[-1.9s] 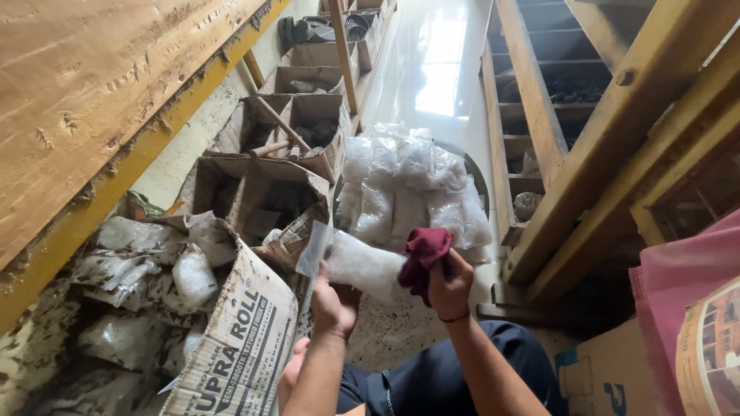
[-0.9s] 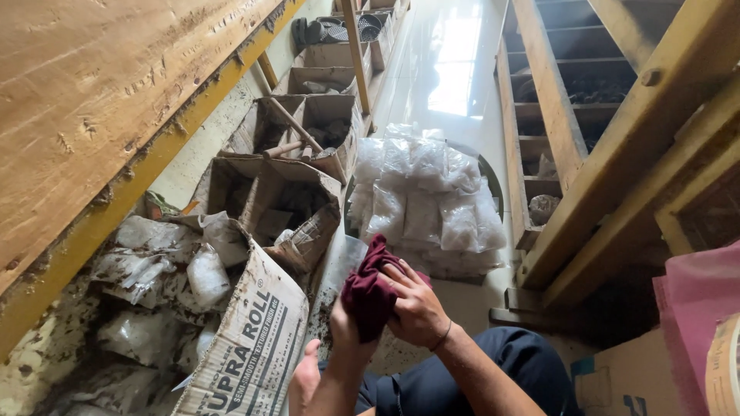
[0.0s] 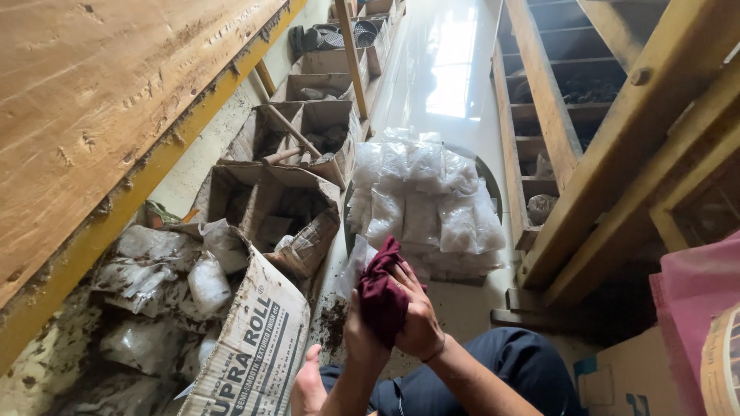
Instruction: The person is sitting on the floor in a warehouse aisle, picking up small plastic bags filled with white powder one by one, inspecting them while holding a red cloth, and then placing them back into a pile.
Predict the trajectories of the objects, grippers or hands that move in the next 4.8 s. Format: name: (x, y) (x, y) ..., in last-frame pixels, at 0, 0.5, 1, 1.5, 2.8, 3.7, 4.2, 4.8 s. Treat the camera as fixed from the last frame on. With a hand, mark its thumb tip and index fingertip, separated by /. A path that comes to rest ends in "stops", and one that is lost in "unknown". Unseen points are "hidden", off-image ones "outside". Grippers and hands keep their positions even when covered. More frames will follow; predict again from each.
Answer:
small plastic bag of white powder: (358, 268) (352, 260) (359, 263) (369, 264) (340, 261) (368, 290) (372, 295) (340, 269)
dark red cloth: (383, 291) (385, 288) (401, 280) (427, 262) (385, 283) (401, 272) (404, 274) (406, 277)
left hand: (357, 289)/(362, 258) (320, 271)/(349, 251) (327, 277)/(333, 250) (320, 270)/(331, 242) (324, 269)/(338, 262) (347, 282)/(363, 276) (361, 286)/(362, 277) (314, 247)/(311, 250)
right hand: (384, 304)/(376, 277) (382, 299)/(379, 287) (392, 292)/(390, 288) (410, 270)/(408, 237) (387, 298)/(375, 278) (385, 285)/(385, 275) (391, 295)/(385, 257) (384, 280)/(385, 261)

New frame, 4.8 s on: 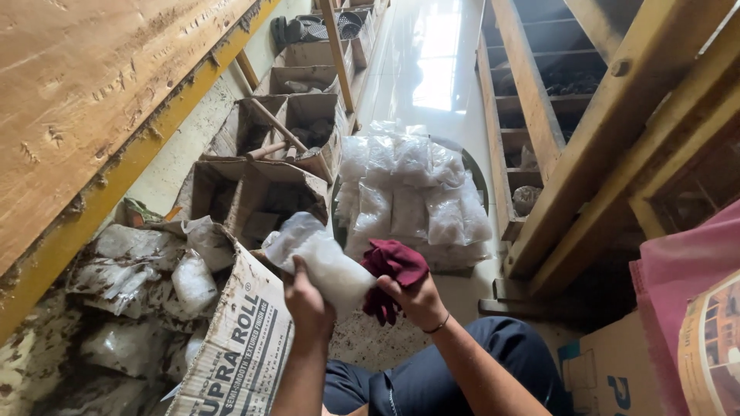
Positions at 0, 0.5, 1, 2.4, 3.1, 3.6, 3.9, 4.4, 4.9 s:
small plastic bag of white powder: (326, 266) (340, 268) (341, 279) (348, 281) (338, 283) (347, 283) (337, 295) (342, 290) (327, 286)
dark red cloth: (393, 272) (403, 271) (379, 272) (373, 278) (373, 286) (378, 277) (376, 294) (375, 286) (362, 278)
left hand: (299, 244)/(296, 247) (350, 268)/(343, 253) (366, 290)/(364, 272) (347, 286)/(349, 279) (338, 284)/(340, 282) (352, 286)/(354, 278) (321, 286)/(324, 279) (333, 282)/(336, 275) (331, 278)/(358, 272)
right hand: (372, 276)/(372, 256) (373, 279)/(380, 266) (364, 297)/(370, 303) (363, 321)/(365, 315) (365, 321)/(369, 313) (365, 306)/(372, 297) (367, 304)/(371, 302) (364, 306)/(377, 302) (353, 307)/(366, 305)

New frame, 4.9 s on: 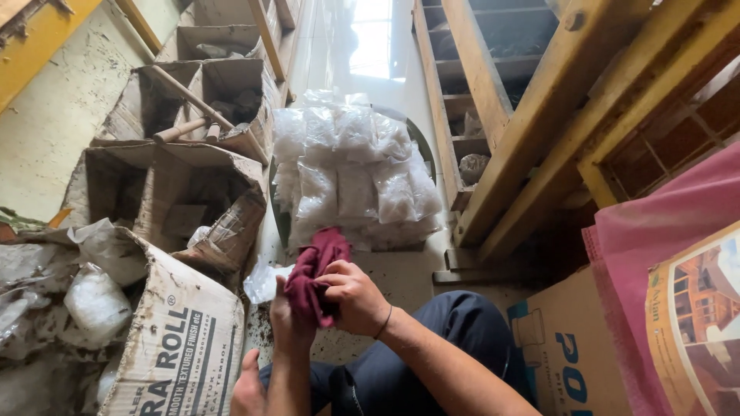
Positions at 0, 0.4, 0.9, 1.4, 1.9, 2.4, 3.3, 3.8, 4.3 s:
small plastic bag of white powder: (275, 285) (278, 282) (304, 276) (282, 273) (304, 268) (302, 271) (303, 266) (295, 275) (284, 279)
dark red cloth: (314, 275) (311, 281) (327, 263) (325, 262) (331, 260) (350, 263) (345, 261) (329, 273) (319, 279)
left hand: (278, 276)/(309, 265) (322, 298)/(314, 293) (325, 298)/(303, 267) (285, 277)/(296, 264) (325, 268)/(323, 264) (313, 289)/(298, 272) (308, 269)/(320, 258) (294, 281)/(308, 268) (280, 282)/(306, 261)
right hand: (307, 310)/(322, 303) (332, 285)/(324, 282) (341, 266)/(337, 262) (346, 267)/(337, 250) (337, 288)/(334, 283) (348, 269)/(341, 263) (354, 269)/(353, 268) (349, 297)/(334, 285) (348, 304)/(331, 298)

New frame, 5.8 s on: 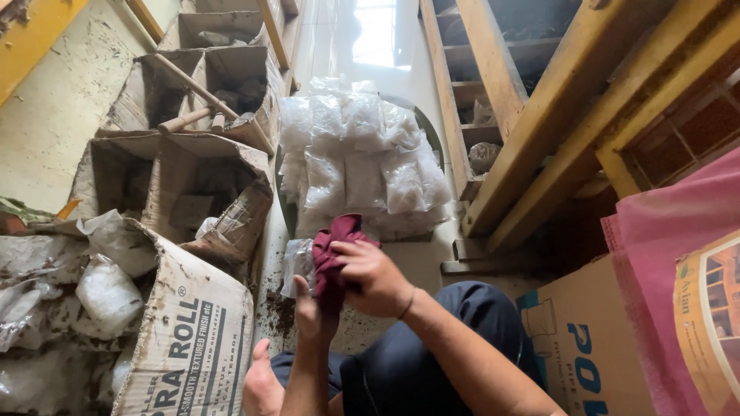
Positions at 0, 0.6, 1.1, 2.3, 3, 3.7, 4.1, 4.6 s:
small plastic bag of white powder: (302, 266) (297, 265) (322, 272) (307, 268) (309, 264) (299, 263) (295, 265) (340, 239)
dark red cloth: (335, 257) (324, 261) (369, 253) (394, 229) (366, 249) (361, 264) (326, 280) (373, 251)
left hand: (294, 277)/(329, 255) (293, 276)/(323, 253) (267, 277)/(295, 243) (272, 273)/(281, 252) (276, 272)/(290, 250) (268, 281)/(284, 256) (290, 280)/(316, 253) (331, 272)/(317, 250)
right hand: (345, 283)/(345, 288) (338, 284)/(322, 270) (368, 256)/(360, 246) (395, 228)/(395, 202) (370, 256)/(362, 239) (364, 267)/(360, 264) (330, 308)/(319, 280) (359, 248)/(357, 240)

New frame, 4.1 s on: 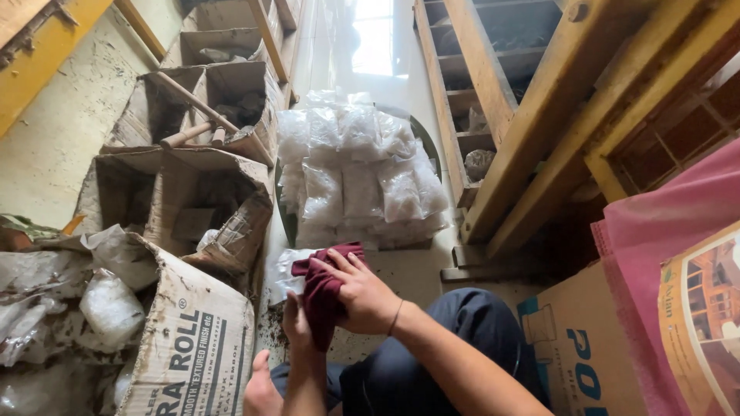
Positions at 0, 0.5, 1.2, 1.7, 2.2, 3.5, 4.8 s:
small plastic bag of white powder: (294, 275) (336, 248) (349, 271) (349, 287) (314, 254) stops
dark red cloth: (324, 289) (369, 259) (373, 252) (372, 254) (328, 279) (337, 268) (343, 268)
left hand: (289, 290)/(314, 262) (329, 281)/(315, 260) (357, 291)/(352, 268) (322, 278)/(334, 281) (299, 280)/(321, 267) (308, 291)/(304, 263) (294, 285)/(301, 261)
right hand: (329, 317)/(317, 289) (355, 257)/(353, 249) (369, 249)/(360, 240) (375, 254)/(361, 243) (332, 296)/(325, 280) (350, 281)/(357, 275) (354, 279)/(362, 274)

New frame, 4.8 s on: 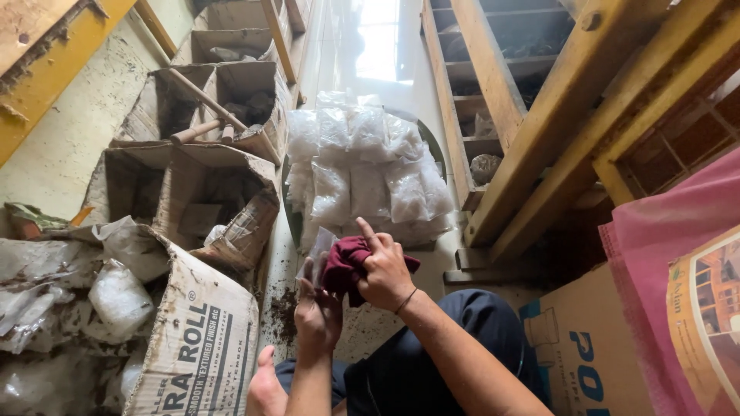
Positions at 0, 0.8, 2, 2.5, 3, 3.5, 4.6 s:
small plastic bag of white powder: (320, 254) (343, 274) (354, 298) (354, 297) (324, 288) (329, 249) (373, 174)
dark red cloth: (349, 267) (375, 258) (368, 266) (368, 260) (349, 275) (370, 250) (457, 206)
left hand: (300, 282)/(308, 259) (339, 294)/(300, 266) (339, 278)/(341, 269) (335, 276)/(346, 276) (279, 277)/(296, 262) (346, 281)/(336, 255) (384, 201)/(389, 189)
right hand: (360, 278)/(368, 273) (370, 240)/(359, 235) (360, 267)/(355, 261) (362, 256)/(358, 251) (359, 300)/(349, 278) (366, 254)/(359, 239) (468, 194)/(474, 191)

